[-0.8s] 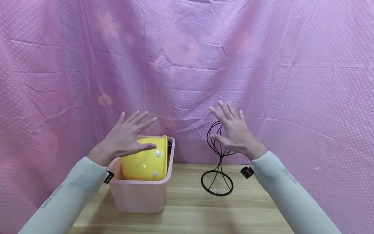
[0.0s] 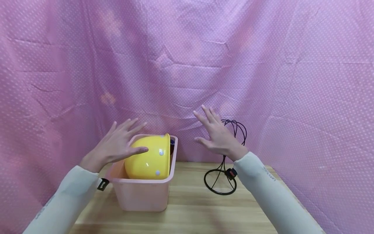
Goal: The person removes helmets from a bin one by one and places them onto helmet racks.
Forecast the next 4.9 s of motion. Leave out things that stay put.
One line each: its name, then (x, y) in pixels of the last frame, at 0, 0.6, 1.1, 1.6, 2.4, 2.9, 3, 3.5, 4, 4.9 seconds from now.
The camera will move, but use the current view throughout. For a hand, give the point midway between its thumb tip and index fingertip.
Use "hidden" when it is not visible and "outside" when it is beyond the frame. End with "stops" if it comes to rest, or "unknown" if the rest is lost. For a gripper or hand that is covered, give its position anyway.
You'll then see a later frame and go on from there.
left hand: (144, 136) (136, 144) (129, 153) (126, 159) (124, 169) (122, 169) stops
right hand: (191, 125) (178, 134) (170, 139) (167, 145) (160, 158) (159, 162) (156, 163) (150, 175) (153, 166) (157, 161)

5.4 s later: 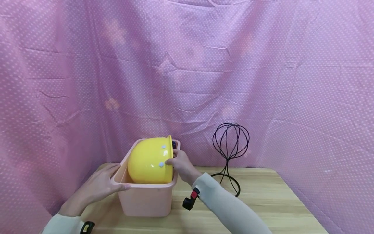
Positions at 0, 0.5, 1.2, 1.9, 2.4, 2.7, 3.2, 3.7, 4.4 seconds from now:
yellow hard hat: (151, 161) (155, 153) (166, 140) (187, 123) (208, 115) (222, 112) (233, 116) (236, 123) (234, 132)
right hand: (164, 158) (169, 149) (181, 137) (203, 123) (226, 119) (239, 118) (251, 122) (253, 133) (250, 143)

